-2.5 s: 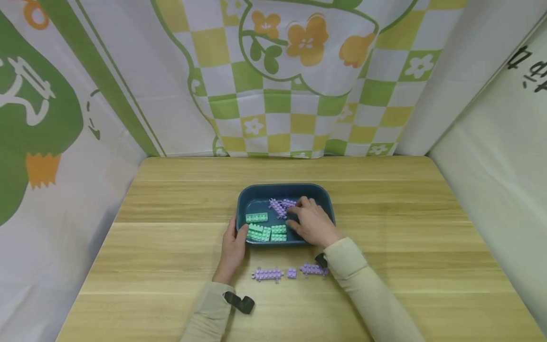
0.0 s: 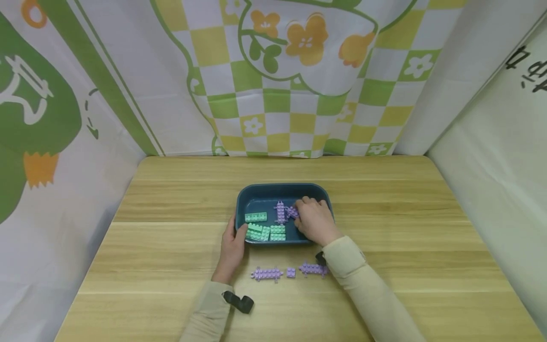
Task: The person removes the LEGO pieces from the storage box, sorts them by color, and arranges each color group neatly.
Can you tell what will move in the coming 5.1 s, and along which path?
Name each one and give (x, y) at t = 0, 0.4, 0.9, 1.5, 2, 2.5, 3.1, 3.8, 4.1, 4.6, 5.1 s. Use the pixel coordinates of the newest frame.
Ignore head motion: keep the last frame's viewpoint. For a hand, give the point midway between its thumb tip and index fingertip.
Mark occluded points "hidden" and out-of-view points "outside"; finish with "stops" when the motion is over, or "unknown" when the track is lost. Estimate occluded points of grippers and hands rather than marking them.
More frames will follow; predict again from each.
long purple LEGO piece: (292, 212) (295, 211) (300, 214) (305, 216) (310, 219) (320, 222) (332, 226) (345, 230) (353, 233) (355, 238) (353, 244)
right hand: (300, 212) (302, 211) (305, 214) (309, 215) (316, 216) (326, 219) (337, 224) (349, 228) (356, 232) (358, 237) (356, 242)

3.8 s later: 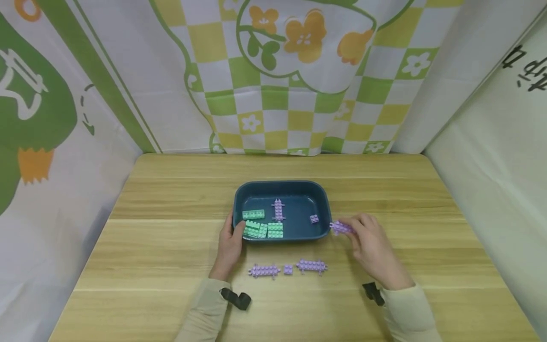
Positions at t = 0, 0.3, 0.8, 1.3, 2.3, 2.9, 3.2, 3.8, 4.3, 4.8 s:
long purple LEGO piece: (342, 228) (350, 231) (352, 236) (350, 241) (349, 251) (348, 254) (348, 255) (346, 256) (346, 258) (347, 261)
right hand: (346, 226) (353, 229) (355, 235) (353, 239) (351, 250) (350, 253) (350, 254) (348, 255) (347, 258) (349, 260)

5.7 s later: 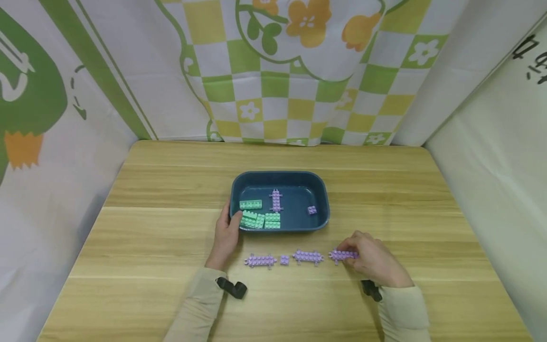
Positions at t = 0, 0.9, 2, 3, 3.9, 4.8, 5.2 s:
right hand: (344, 255) (344, 255) (340, 256) (343, 247) (297, 204) (281, 208) (287, 211)

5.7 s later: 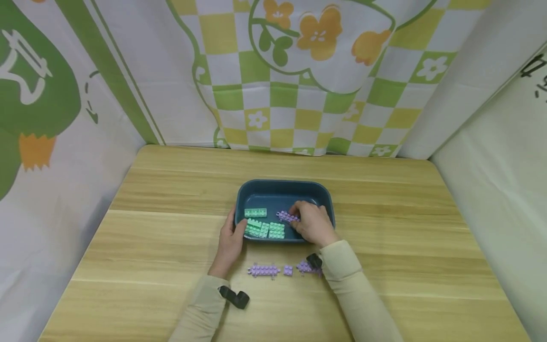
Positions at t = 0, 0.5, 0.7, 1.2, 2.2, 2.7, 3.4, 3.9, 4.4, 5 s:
long purple LEGO piece: (288, 218) (291, 213) (293, 213) (299, 217) (318, 220) (327, 223) (339, 228) (349, 228) (354, 235) (363, 241)
right hand: (294, 218) (297, 214) (299, 213) (306, 217) (325, 220) (334, 223) (343, 227) (354, 229) (358, 234) (368, 240)

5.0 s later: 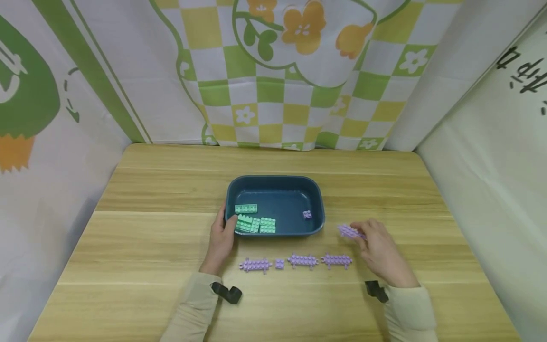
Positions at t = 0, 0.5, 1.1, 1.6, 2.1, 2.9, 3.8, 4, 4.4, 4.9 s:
long purple LEGO piece: (351, 233) (358, 239) (369, 246) (369, 249) (368, 252) stops
right hand: (356, 231) (363, 237) (373, 244) (372, 249) (370, 251) (372, 253) (369, 257) stops

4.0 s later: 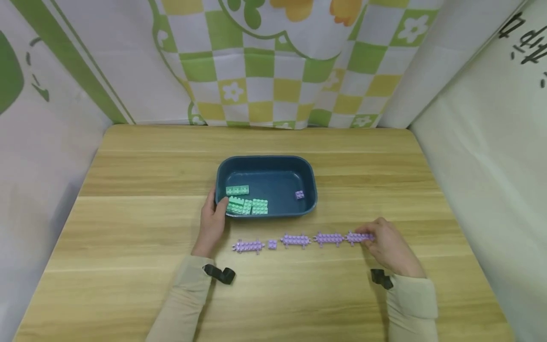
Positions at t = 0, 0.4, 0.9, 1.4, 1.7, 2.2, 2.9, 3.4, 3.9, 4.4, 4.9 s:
small square purple LEGO piece: (299, 195) (299, 195) (299, 195) (299, 195) (299, 195) (299, 195) (299, 195) (300, 192) (301, 190) (302, 187) (326, 190)
right hand: (361, 238) (361, 238) (360, 238) (360, 238) (361, 236) (351, 204) (300, 190) (297, 192) (297, 195) (300, 190) (323, 192)

